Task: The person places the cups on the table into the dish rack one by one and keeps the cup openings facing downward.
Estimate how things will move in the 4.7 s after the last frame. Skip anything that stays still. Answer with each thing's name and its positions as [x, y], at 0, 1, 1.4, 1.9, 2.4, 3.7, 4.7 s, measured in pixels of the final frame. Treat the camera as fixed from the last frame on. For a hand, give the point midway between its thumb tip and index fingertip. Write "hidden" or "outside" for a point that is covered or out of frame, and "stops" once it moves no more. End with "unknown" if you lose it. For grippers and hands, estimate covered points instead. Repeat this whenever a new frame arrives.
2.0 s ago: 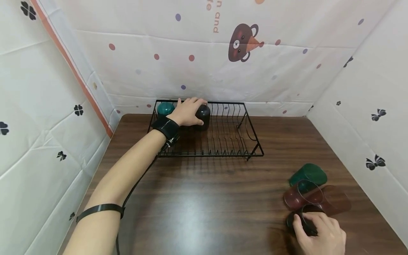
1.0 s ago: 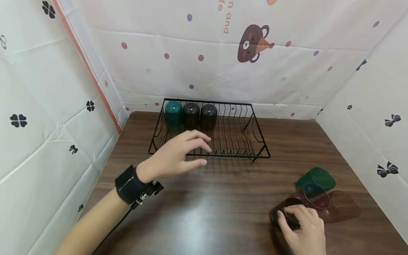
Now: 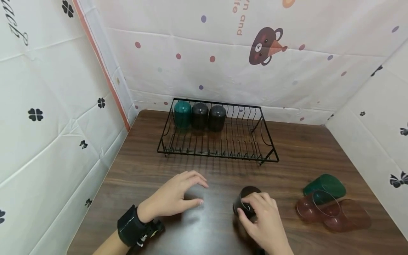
dark smoky plastic cup: [247, 202] [213, 197] [211, 197] [211, 196] [212, 195] [214, 190] [212, 190]
left hand: [207, 197] [214, 200] [216, 203] [215, 200] [213, 200] [213, 196] [212, 195]
right hand: [241, 209] [207, 207] [205, 207] [205, 203] [210, 191] [216, 191] [218, 190]

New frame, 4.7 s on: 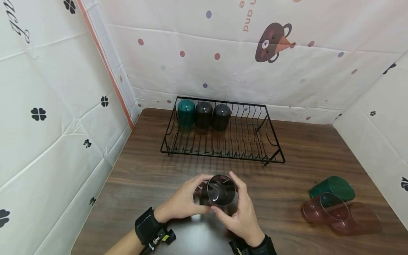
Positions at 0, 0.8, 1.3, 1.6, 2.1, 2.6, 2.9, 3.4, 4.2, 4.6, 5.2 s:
dark smoky plastic cup: [217, 192] [213, 187] [213, 186] [212, 187] [220, 187] [222, 185] [224, 183] [231, 159] [235, 130] [239, 126] [240, 121]
left hand: [217, 196] [207, 187] [204, 184] [205, 184] [222, 188] [227, 186] [229, 183] [236, 153] [244, 125] [247, 121] [248, 116]
right hand: [223, 192] [226, 190] [223, 190] [218, 192] [215, 193] [218, 191] [219, 190] [228, 194] [277, 205] [312, 211] [324, 212]

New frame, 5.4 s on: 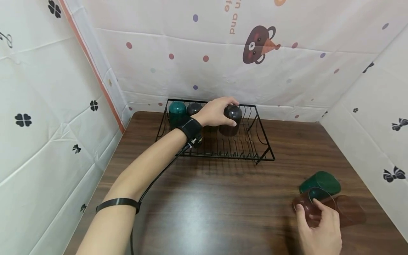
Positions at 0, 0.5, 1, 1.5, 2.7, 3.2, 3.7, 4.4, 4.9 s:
translucent pink plastic cup: [313, 203] [313, 203] [313, 203] [313, 203] [310, 203] [293, 197] [272, 193] [241, 188] [215, 192]
left hand: [239, 114] [240, 114] [240, 114] [239, 115] [239, 112] [238, 108] [238, 123] [219, 203] [211, 195]
right hand: [312, 206] [311, 206] [309, 206] [310, 205] [314, 205] [295, 200] [272, 199] [240, 195] [214, 205]

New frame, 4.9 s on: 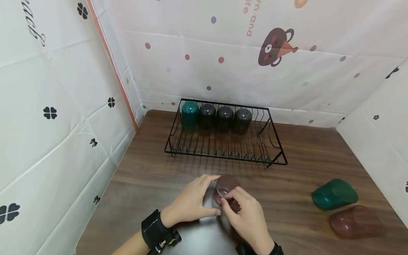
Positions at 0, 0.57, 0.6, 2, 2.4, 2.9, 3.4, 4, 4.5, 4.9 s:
translucent pink plastic cup: [226, 192] [214, 192] [214, 192] [214, 193] [217, 191] [219, 188] [220, 187] [220, 186] stops
left hand: [222, 195] [217, 197] [217, 197] [217, 199] [219, 198] [219, 196] [219, 194] [216, 189] [213, 186] [210, 184]
right hand: [225, 205] [214, 198] [215, 196] [213, 190] [216, 190] [220, 187] [223, 187] [227, 185] stops

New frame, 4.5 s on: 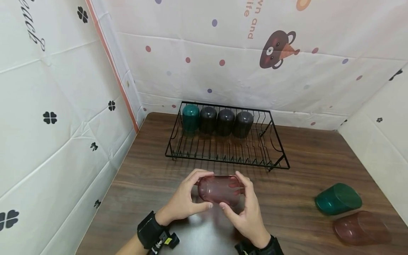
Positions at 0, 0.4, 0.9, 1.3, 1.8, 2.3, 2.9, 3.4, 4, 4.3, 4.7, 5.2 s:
translucent pink plastic cup: [221, 189] [219, 189] [216, 190] [214, 190] [214, 193] [217, 193] [217, 192] [216, 188] [211, 164] [204, 148] [195, 133] [189, 131]
left hand: [214, 191] [211, 189] [207, 187] [205, 187] [207, 189] [215, 193] [218, 194] [220, 187] [213, 161] [206, 146] [197, 130] [191, 127]
right hand: [230, 190] [228, 191] [227, 193] [222, 197] [217, 200] [214, 201] [216, 200] [216, 198] [219, 192] [219, 193] [220, 193] [296, 191]

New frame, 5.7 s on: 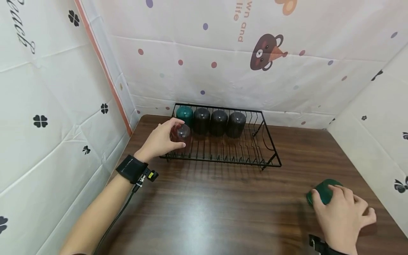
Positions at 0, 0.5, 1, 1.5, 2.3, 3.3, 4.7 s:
translucent green plastic cup: [325, 193] [326, 194] [322, 194] [306, 194] [260, 190] [211, 191] [211, 187]
left hand: [184, 134] [183, 137] [183, 132] [192, 143] [217, 193] [214, 195] [217, 195]
right hand: [328, 193] [331, 196] [326, 196] [306, 195] [258, 195] [209, 205] [211, 186]

